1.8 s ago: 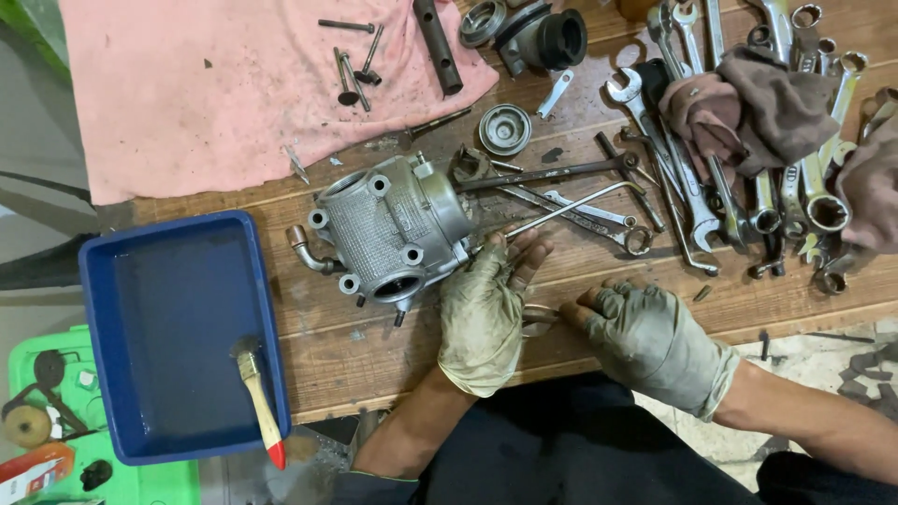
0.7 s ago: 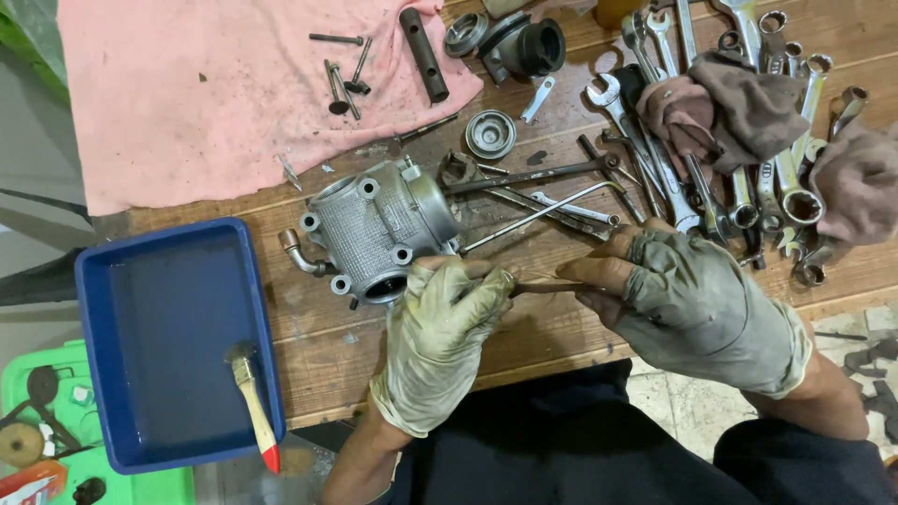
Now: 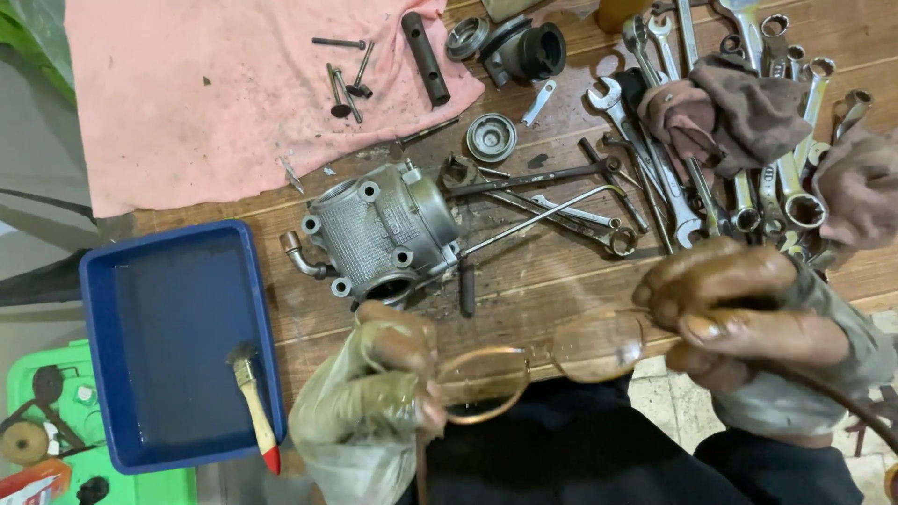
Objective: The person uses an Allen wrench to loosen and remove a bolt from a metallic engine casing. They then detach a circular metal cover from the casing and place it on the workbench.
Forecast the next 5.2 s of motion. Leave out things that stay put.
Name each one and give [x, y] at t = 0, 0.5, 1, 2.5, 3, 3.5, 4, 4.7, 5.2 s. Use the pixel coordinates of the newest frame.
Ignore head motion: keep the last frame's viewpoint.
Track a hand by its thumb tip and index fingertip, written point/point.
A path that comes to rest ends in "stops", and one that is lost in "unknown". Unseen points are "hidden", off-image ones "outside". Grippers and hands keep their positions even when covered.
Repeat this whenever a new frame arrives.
long silver Allen wrench: [539, 216] [539, 216] [539, 216] [539, 216] [539, 216] [539, 216] [540, 219] [532, 256] [537, 254]
brown-framed eyeglasses: [540, 362] [536, 423] [565, 450] hidden hidden hidden hidden hidden hidden
right hand: [661, 335]/[704, 318] [698, 437]/[759, 460] [776, 467]/[764, 471] unknown

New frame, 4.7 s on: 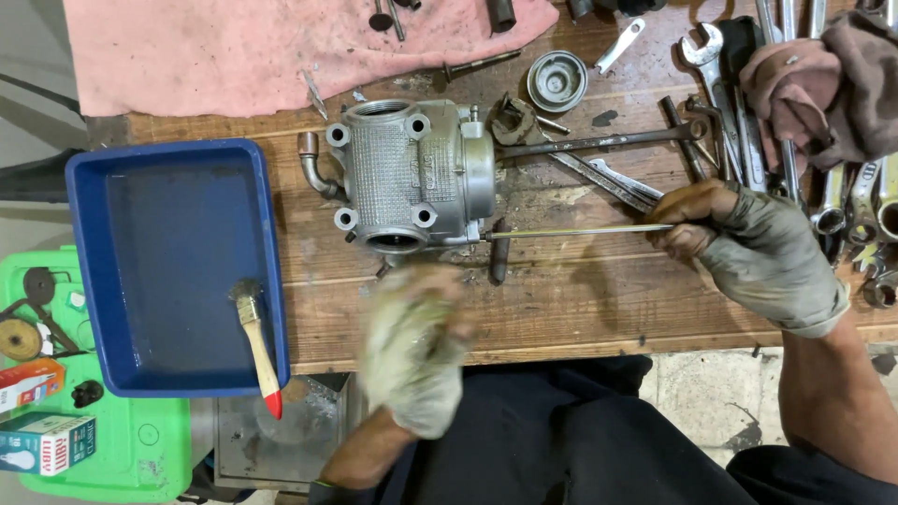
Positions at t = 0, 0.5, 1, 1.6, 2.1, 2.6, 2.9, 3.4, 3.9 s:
long silver Allen wrench: [582, 230] [592, 230] [584, 237] [574, 234] [567, 233] [563, 235] [565, 235] [568, 235] [610, 225]
left hand: [466, 297]/[454, 291] [517, 234]/[538, 231] [518, 235]/[533, 223] [491, 237]/[504, 226] [490, 243]/[499, 224] [490, 243]/[502, 225] [489, 237]/[498, 232] [493, 239]/[502, 223] [508, 225]/[523, 216]
right hand: [667, 240]/[661, 228] [667, 215]/[686, 223] [661, 244]/[651, 226] [638, 255]/[626, 217] [631, 221]/[604, 216] [666, 195]/[656, 184] [606, 210]/[598, 225] [614, 219]/[600, 221] [678, 217]/[679, 225]

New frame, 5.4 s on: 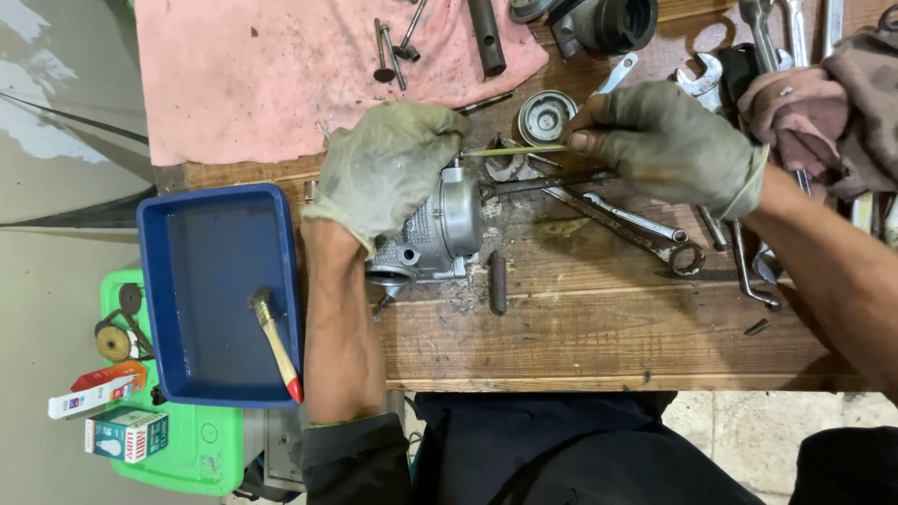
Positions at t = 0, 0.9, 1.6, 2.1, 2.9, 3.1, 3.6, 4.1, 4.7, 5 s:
long silver Allen wrench: [533, 149] [576, 139] [572, 150] [570, 135] [571, 140] [568, 141] [588, 185] [576, 288] [606, 286] [674, 346]
silver metal engine casing: [424, 222] [428, 221] [430, 224] [426, 223] [428, 222] [427, 223] [417, 240] [431, 270] [389, 253] [389, 253]
left hand: [458, 134]/[452, 156] [477, 151]/[439, 188] [468, 147]/[434, 182] [468, 148]/[427, 181] [478, 148]/[463, 160] [478, 148]/[460, 175] [481, 159]/[458, 195] [501, 177]/[487, 200] [547, 249]/[550, 268] [617, 315]/[610, 326]
right hand: [574, 140]/[568, 149] [593, 82]/[589, 80] [617, 134]/[643, 168] [624, 112]/[656, 127] [620, 118]/[650, 147] [629, 123]/[647, 138] [653, 177]/[660, 213] [639, 328]/[645, 354] [689, 333]/[676, 341] [766, 373]/[743, 353]

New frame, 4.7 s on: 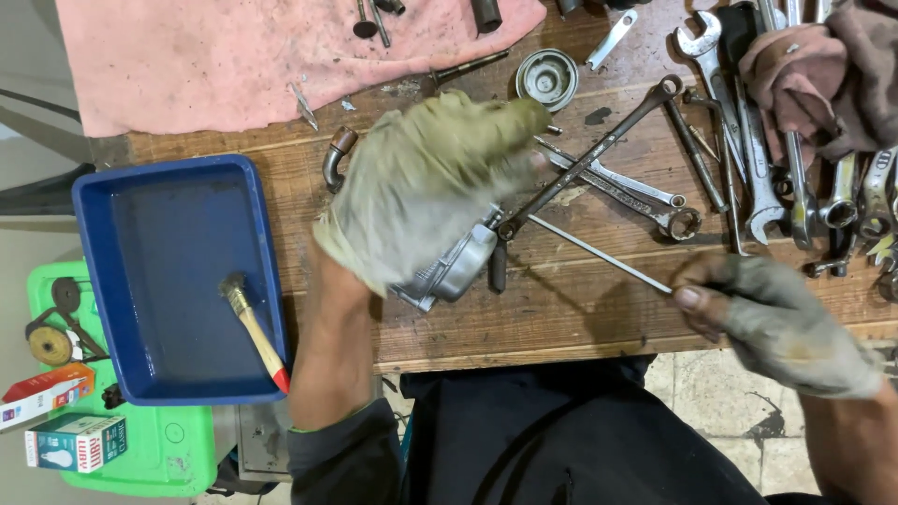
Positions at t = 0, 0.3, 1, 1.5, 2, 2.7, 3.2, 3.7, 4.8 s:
long silver Allen wrench: [606, 257] [689, 313] [638, 220] [547, 214] [547, 200] [539, 193] [541, 195] [521, 224] [563, 248]
silver metal engine casing: [439, 255] [439, 255] [439, 255] [406, 200] [405, 196] [407, 196] [409, 197] [407, 206] [428, 231]
left hand: [570, 218]/[574, 239] [640, 284]/[633, 296] [541, 268]/[520, 213] [527, 244]/[471, 202] [524, 231]/[476, 190] [536, 220]/[458, 165] [537, 221]/[462, 164] [478, 188]/[447, 174] [430, 246]/[395, 180]
right hand: [690, 299]/[676, 308] [772, 334]/[749, 316] [685, 234]/[652, 200] [594, 186]/[551, 180] [587, 168]/[541, 169] [566, 164]/[534, 170] [534, 169]/[554, 161] [600, 137]/[597, 148] [616, 260]/[592, 243]

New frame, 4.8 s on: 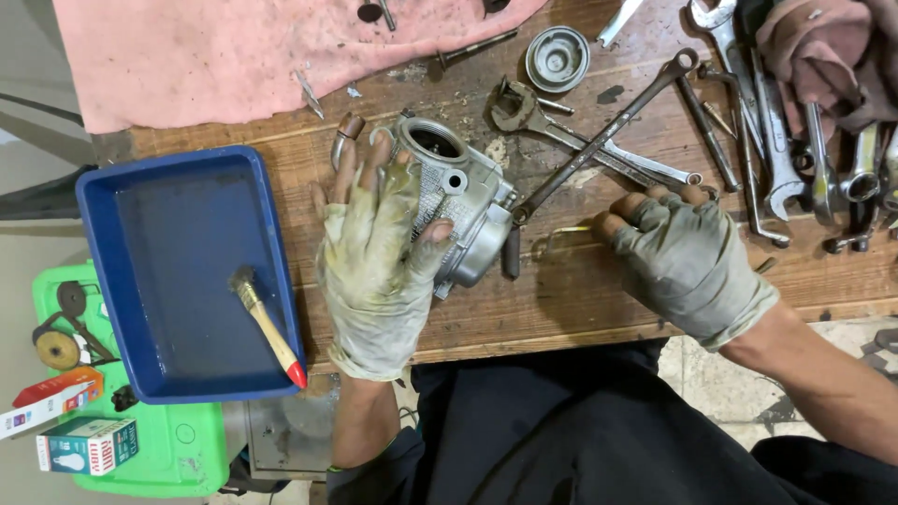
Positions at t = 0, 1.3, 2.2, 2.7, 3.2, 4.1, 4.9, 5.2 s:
long silver Allen wrench: [578, 229] [659, 203] [659, 203] [659, 203] [569, 205] [654, 233] [622, 218] [608, 236]
silver metal engine casing: [446, 210] [439, 199] [436, 199] [437, 200] [438, 190] [462, 207] [430, 206] [430, 206]
left hand: [448, 226]/[410, 160] [421, 212]/[395, 161] [410, 216]/[391, 168] [418, 212]/[397, 171] [513, 271]/[443, 174] [497, 162]/[477, 95] [577, 243]/[570, 211] [576, 212]/[592, 196]
right hand: [633, 239]/[608, 222] [518, 187]/[514, 211] [522, 192]/[510, 192] [588, 149]/[572, 137] [619, 208]/[589, 190] [730, 227]/[766, 233] [691, 230]/[725, 247] [682, 265]/[676, 262]

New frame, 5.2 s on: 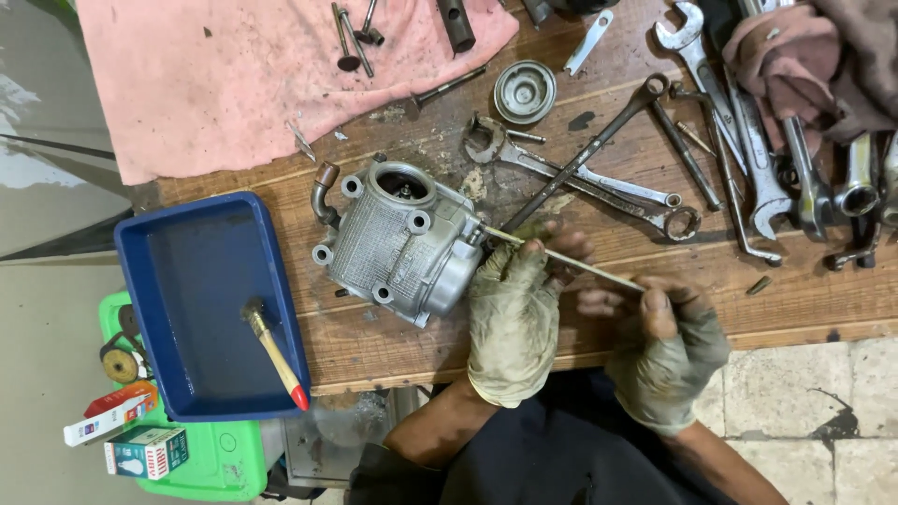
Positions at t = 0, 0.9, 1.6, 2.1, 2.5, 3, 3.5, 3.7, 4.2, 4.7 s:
left hand: [533, 243]/[554, 225] [530, 245]/[547, 234] [535, 248]/[548, 239] [533, 245]/[553, 234] [534, 245]/[552, 225] [543, 246]/[559, 234] [560, 249]/[567, 250] [557, 251]/[564, 251] [560, 254]/[563, 251] [559, 252]/[557, 249]
right hand: [648, 290]/[644, 287] [662, 312]/[632, 324] [646, 318]/[638, 309] [644, 332]/[641, 286] [642, 318]/[636, 292] [641, 319]/[647, 293] [638, 332]/[649, 296] [655, 346]/[643, 305] [648, 330]/[656, 276] [639, 339]/[654, 299]

